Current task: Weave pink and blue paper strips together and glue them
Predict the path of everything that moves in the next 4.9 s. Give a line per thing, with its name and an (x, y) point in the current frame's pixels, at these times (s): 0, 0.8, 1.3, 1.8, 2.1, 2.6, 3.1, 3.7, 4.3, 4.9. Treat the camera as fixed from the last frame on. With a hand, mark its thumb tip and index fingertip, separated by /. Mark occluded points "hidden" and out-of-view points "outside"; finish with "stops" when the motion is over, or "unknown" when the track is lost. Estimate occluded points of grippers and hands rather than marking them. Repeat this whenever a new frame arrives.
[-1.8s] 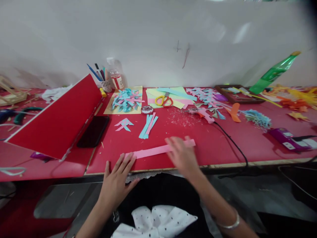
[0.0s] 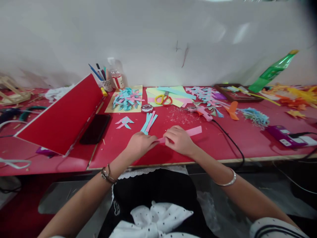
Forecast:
long pink paper strip: (162, 140) (150, 141) (150, 138) (152, 140) (162, 136) (154, 143) (155, 144) (144, 150) (150, 146) (152, 150)
left hand: (158, 142)/(153, 141) (137, 139)/(133, 145) (143, 136)/(145, 138) (135, 137)/(133, 140) (117, 130)/(115, 134) (155, 140)/(152, 144) (144, 142)/(142, 148) (143, 149)/(143, 151) (124, 144)/(121, 149) (152, 150)/(147, 153)
right hand: (166, 138)/(164, 140) (189, 131)/(190, 134) (157, 136)/(159, 140) (162, 135)/(170, 139) (172, 133)/(178, 138) (160, 137)/(161, 141) (173, 138)/(174, 142) (155, 148)/(155, 150) (172, 142)/(176, 147) (168, 147)/(169, 150)

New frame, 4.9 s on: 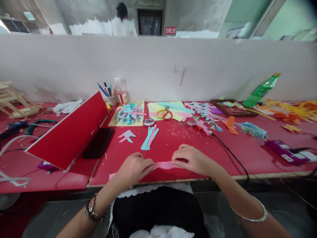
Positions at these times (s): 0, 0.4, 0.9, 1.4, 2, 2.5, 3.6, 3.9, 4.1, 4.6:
long pink paper strip: (156, 165) (161, 170) (149, 165) (155, 164) (163, 157) (162, 163) (157, 163) (153, 160) (157, 155) (146, 139)
left hand: (155, 165)/(150, 168) (161, 167)/(154, 174) (146, 163)/(138, 169) (152, 160)/(149, 164) (130, 150)/(132, 145) (163, 161)/(153, 168) (155, 159)/(152, 164) (143, 156)/(141, 162) (125, 154)/(122, 159) (143, 129)/(150, 124)
right hand: (172, 162)/(173, 165) (168, 165)/(169, 169) (186, 151)/(183, 148) (160, 162)/(165, 168) (181, 157)/(180, 160) (168, 160)/(170, 164) (159, 161)/(165, 165) (169, 157)/(174, 164) (184, 151)/(189, 158) (157, 153)/(160, 161)

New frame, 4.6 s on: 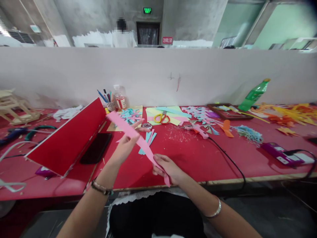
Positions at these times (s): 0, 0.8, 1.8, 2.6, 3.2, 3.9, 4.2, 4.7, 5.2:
long pink paper strip: (143, 143) (154, 172) (153, 176) (151, 176) (150, 175) (151, 175) (149, 170) (150, 164) (151, 161)
left hand: (139, 134)/(146, 129) (162, 147)/(158, 152) (153, 133)/(154, 135) (151, 129)/(149, 137) (153, 130)/(151, 139) (153, 131)/(151, 141) (153, 133)/(152, 141) stops
right hand: (154, 157)/(156, 165) (157, 133)/(158, 135) (151, 135)/(153, 141) (152, 131)/(155, 137) (154, 131)/(157, 137) (154, 132)/(157, 141) (156, 130)/(158, 139) stops

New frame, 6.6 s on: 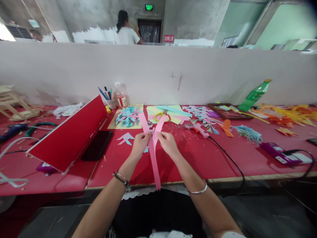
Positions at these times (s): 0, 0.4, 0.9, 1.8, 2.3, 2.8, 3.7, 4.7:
long pink paper strip: (152, 149) (152, 150) (155, 148) (156, 146) (156, 144) (154, 141) (151, 137) (140, 137)
left hand: (153, 132)/(151, 141) (153, 132)/(150, 142) (155, 134)/(148, 144) (159, 138)/(151, 148) (159, 139)/(154, 149) (158, 141)/(154, 150) (155, 141)/(153, 150) (145, 139)/(147, 145)
right hand: (158, 133)/(161, 141) (159, 132)/(163, 140) (159, 134)/(162, 142) (162, 135)/(167, 144) (164, 137)/(168, 146) (165, 138)/(168, 147) (159, 143)/(161, 151) (164, 141)/(167, 150)

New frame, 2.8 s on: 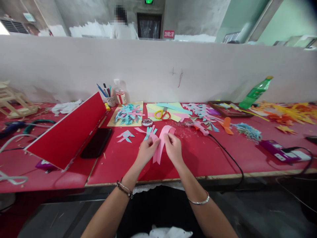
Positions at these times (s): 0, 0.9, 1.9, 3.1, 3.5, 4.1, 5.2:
long pink paper strip: (154, 138) (151, 134) (139, 134) hidden hidden (161, 145) (168, 136)
long pink paper strip: hidden hidden (166, 130) (97, 137) (88, 142) stops
bunch of folded blue and pink paper strips: (150, 134) (150, 134) (150, 134) (150, 134) (150, 134) (153, 133) (146, 128)
left hand: (158, 139)/(154, 147) (155, 139)/(153, 148) (145, 136)/(147, 142) unknown
right hand: (165, 135)/(168, 144) (159, 140)/(161, 149) (164, 139)/(167, 148) (92, 147)/(96, 153) (137, 147)/(124, 151) (166, 144)/(163, 145) (168, 138)/(167, 138)

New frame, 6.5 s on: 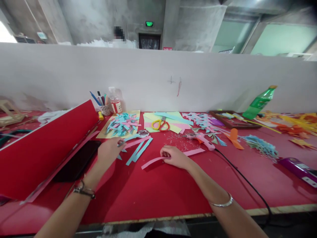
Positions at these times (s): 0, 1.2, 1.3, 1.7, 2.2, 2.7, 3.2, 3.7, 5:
long pink paper strip: (171, 156) (171, 156) (170, 158) (169, 163) (173, 178) (172, 177) (170, 177) (171, 176) (175, 176)
left hand: (125, 144)/(123, 144) (136, 144)/(133, 146) (137, 147)/(134, 147) (155, 180)/(157, 170) (143, 185)/(143, 186) (143, 182)/(139, 184) (142, 182)/(138, 185) (141, 182)/(137, 186) (137, 182)/(135, 185)
right hand: (166, 159)/(163, 158) (165, 159)/(163, 158) (166, 160)/(164, 159) (161, 169)/(160, 170) (154, 184)/(154, 185) (154, 180)/(157, 181) (155, 179)/(159, 181) (156, 179)/(160, 180) (150, 180)/(153, 182)

